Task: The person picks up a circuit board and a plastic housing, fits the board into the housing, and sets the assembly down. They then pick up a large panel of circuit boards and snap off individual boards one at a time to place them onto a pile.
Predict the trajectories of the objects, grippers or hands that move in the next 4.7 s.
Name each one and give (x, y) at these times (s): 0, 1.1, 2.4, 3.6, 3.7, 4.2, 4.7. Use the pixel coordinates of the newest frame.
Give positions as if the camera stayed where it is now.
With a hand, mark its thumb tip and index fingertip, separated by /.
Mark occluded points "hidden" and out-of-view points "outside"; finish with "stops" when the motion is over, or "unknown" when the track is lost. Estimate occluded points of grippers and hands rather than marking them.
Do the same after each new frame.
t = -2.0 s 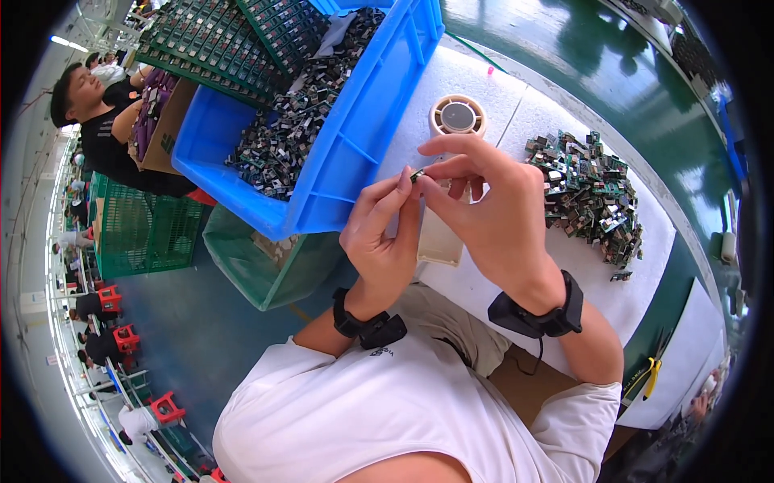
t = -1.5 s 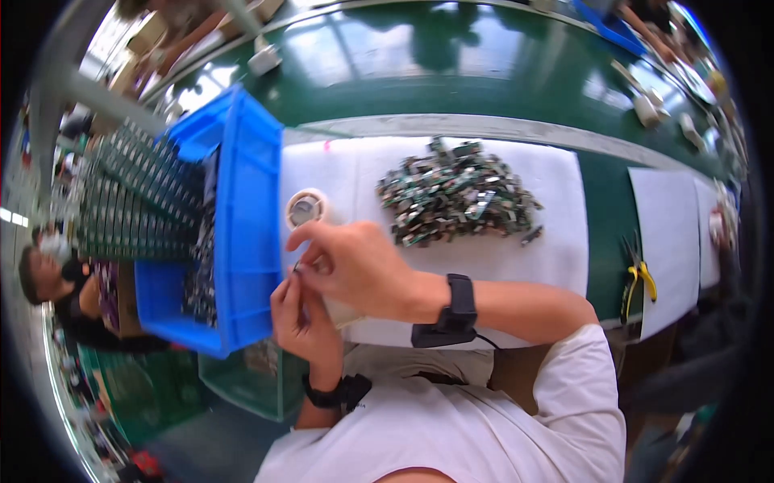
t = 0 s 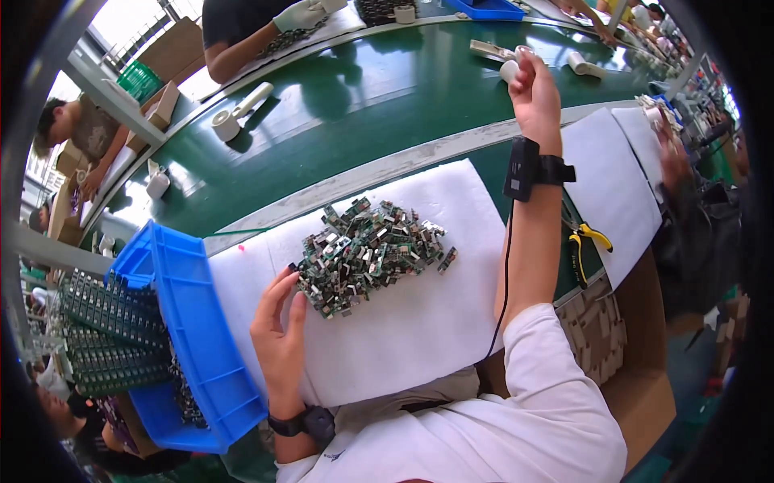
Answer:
cream plastic fan housing: (502, 59) (425, 72) (425, 72) (425, 72) (425, 72) (425, 72) hidden
cream plastic fan housing: (585, 66) (536, 30) (263, 360) (278, 368) (278, 369) (264, 328) (267, 332)
small green circuit board: (294, 268) (285, 279) (292, 367) hidden hidden (271, 377) (279, 359)
left hand: (312, 301)/(294, 276) (270, 290)/(278, 272) (304, 362)/(298, 375) (272, 374)/(273, 384) (274, 373)/(275, 384) (273, 364)/(274, 362) (287, 367)/(270, 344)
right hand: (523, 51)/(521, 55) (519, 29)/(527, 29) (297, 352)/(286, 349) (285, 373)/(288, 363) (287, 374)/(287, 363) (271, 334)/(270, 322) (271, 333)/(271, 321)

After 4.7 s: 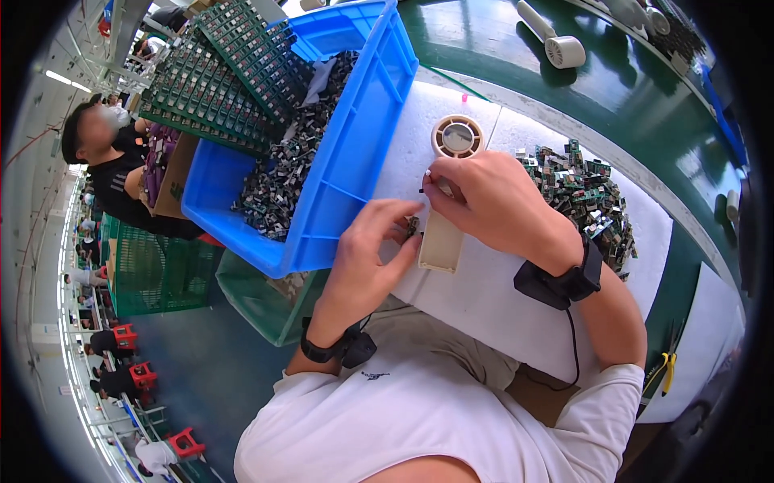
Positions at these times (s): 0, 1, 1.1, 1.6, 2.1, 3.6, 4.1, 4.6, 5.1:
cream plastic fan housing: (449, 193) (443, 193) (445, 191) (444, 190) (470, 210) (468, 216) (375, 210) (374, 229) (460, 230)
small green circuit board: (411, 225) (406, 205) (411, 189) (413, 189) (425, 200) (426, 207) (400, 204) (380, 202) (415, 213)
left hand: (410, 238)/(418, 204) (413, 223)/(413, 192) (411, 199)/(407, 177) (410, 195)/(407, 172) (410, 207)/(414, 181) (413, 214)/(420, 190) (376, 209)/(382, 190) (382, 211)/(382, 190) (408, 221)/(409, 198)
right hand: (434, 195)/(440, 185) (433, 197)/(447, 193) (431, 197)/(444, 191) (434, 186)/(439, 179) (443, 196)/(446, 187) (446, 197)/(430, 189) (418, 204)/(411, 197) (431, 200)/(433, 192) (441, 204)/(455, 194)

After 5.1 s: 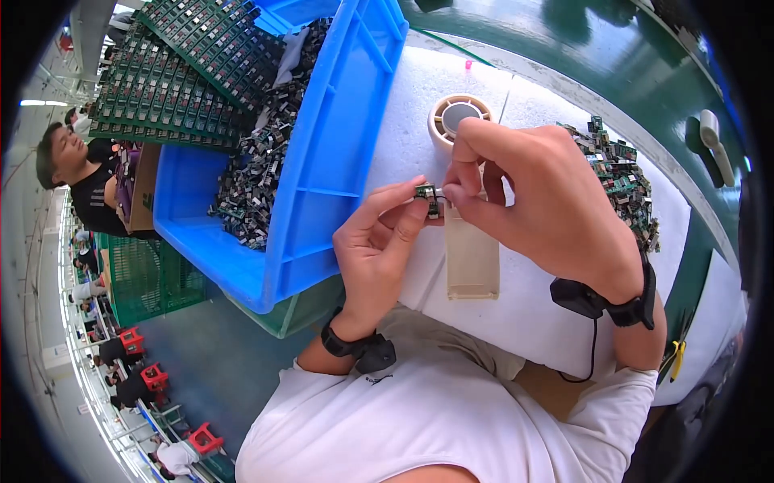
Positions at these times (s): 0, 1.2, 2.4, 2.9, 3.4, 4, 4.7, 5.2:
cream plastic fan housing: (468, 205) (462, 204) outside stops
small green circuit board: (428, 199) (417, 188) hidden hidden hidden hidden hidden hidden
left hand: (420, 209)/(420, 181) (414, 213)/(398, 175) (562, 52)/(533, 39) (543, 157)/(540, 138) (681, 171)/(684, 159) (618, 153)/(627, 149) unknown
right hand: (464, 192)/(483, 181) (438, 193)/(449, 184) unknown

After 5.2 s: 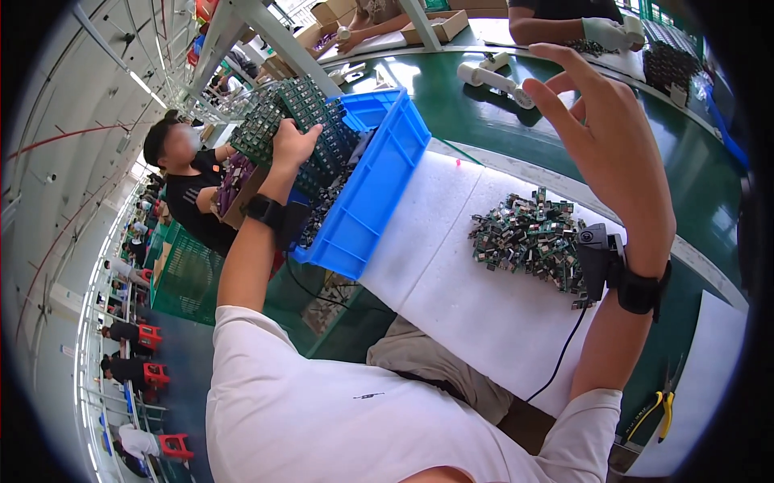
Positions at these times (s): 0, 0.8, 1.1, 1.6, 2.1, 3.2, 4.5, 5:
large green circuit board panel: (308, 130) (417, 117) (485, 112) (502, 124) (502, 131) (473, 150) (513, 166) (572, 143)
left hand: (315, 120)/(300, 128) (350, 93)/(380, 102) (449, 80)/(478, 99) (467, 78)/(504, 106) (463, 91)/(496, 114) (434, 99)/(454, 110) (482, 121)/(491, 149) (530, 62)/(530, 104)
right hand: (535, 89)/(536, 50) (526, 43)/(477, 66) (552, 38)/(531, 93) (544, 57)/(538, 97) (536, 72)/(537, 105) (513, 203)/(536, 203) (567, 54)/(530, 91) (626, 43)/(577, 94)

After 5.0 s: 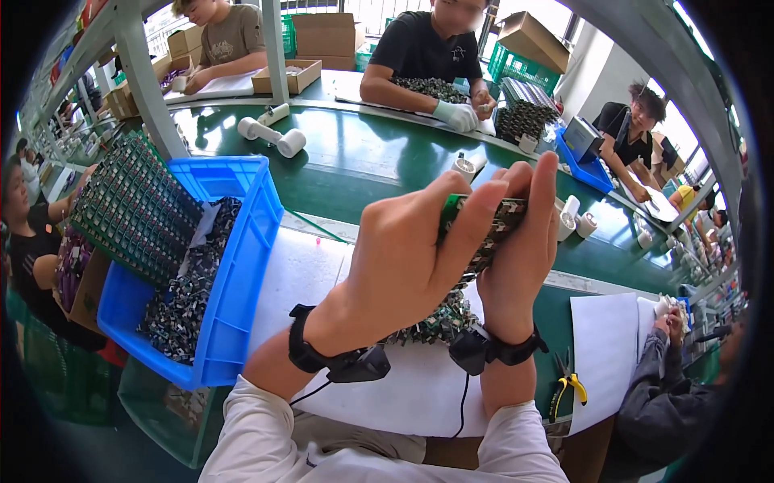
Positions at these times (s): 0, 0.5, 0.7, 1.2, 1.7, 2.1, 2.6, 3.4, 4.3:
large green circuit board panel: (481, 242) (456, 247) (456, 248) (455, 253) (445, 262) (433, 233) (432, 229) (457, 226) (494, 289)
left hand: (485, 188)/(458, 215) (474, 180)/(464, 189) (472, 181)/(466, 185) (475, 180)/(444, 215) (472, 184)/(455, 202) (436, 149)/(426, 178) (420, 143)/(414, 193) (469, 173)/(446, 198) (518, 221)/(501, 264)
right hand: (555, 161)/(494, 199) (521, 151)/(481, 185) (515, 150)/(480, 185) (526, 150)/(481, 197) (523, 157)/(473, 199) (503, 150)/(452, 180) (495, 164)/(446, 191) (519, 158)/(468, 173) (557, 220)/(527, 220)

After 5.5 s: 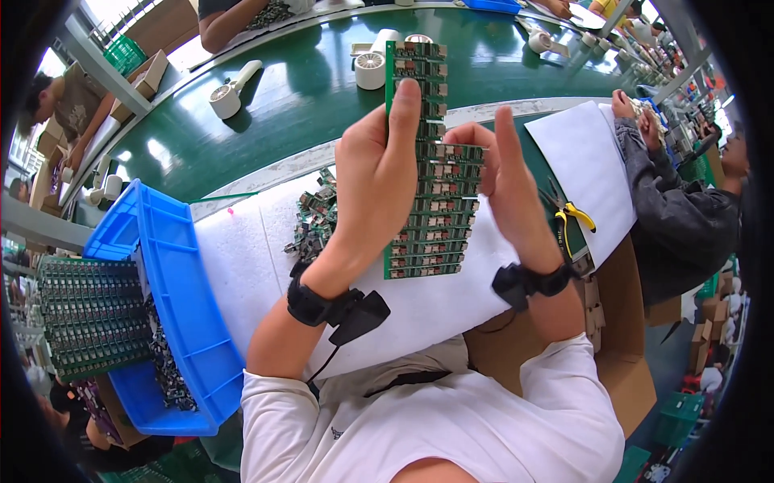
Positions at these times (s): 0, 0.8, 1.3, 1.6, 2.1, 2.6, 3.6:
large green circuit board panel: (429, 169) (481, 148) (487, 163) (423, 135) (384, 148) (352, 136) (359, 63)
bunch of small green circuit boards: hidden hidden hidden (473, 147) (455, 190) (455, 190) hidden
small green circuit board: hidden hidden hidden (440, 276) (440, 276) (442, 196) hidden
left hand: (409, 87)/(424, 135) (475, 143)/(473, 156) (471, 137)/(469, 165) (400, 75)/(407, 133) (321, 72)/(360, 98) (270, 52)/(324, 88) (324, 53)/(348, 90)
right hand: (463, 121)/(438, 150) (508, 119)/(474, 138) (497, 115)/(464, 130) (471, 117)/(460, 142) (467, 222)/(467, 205) (448, 199)/(453, 184) (412, 38)/(400, 85)

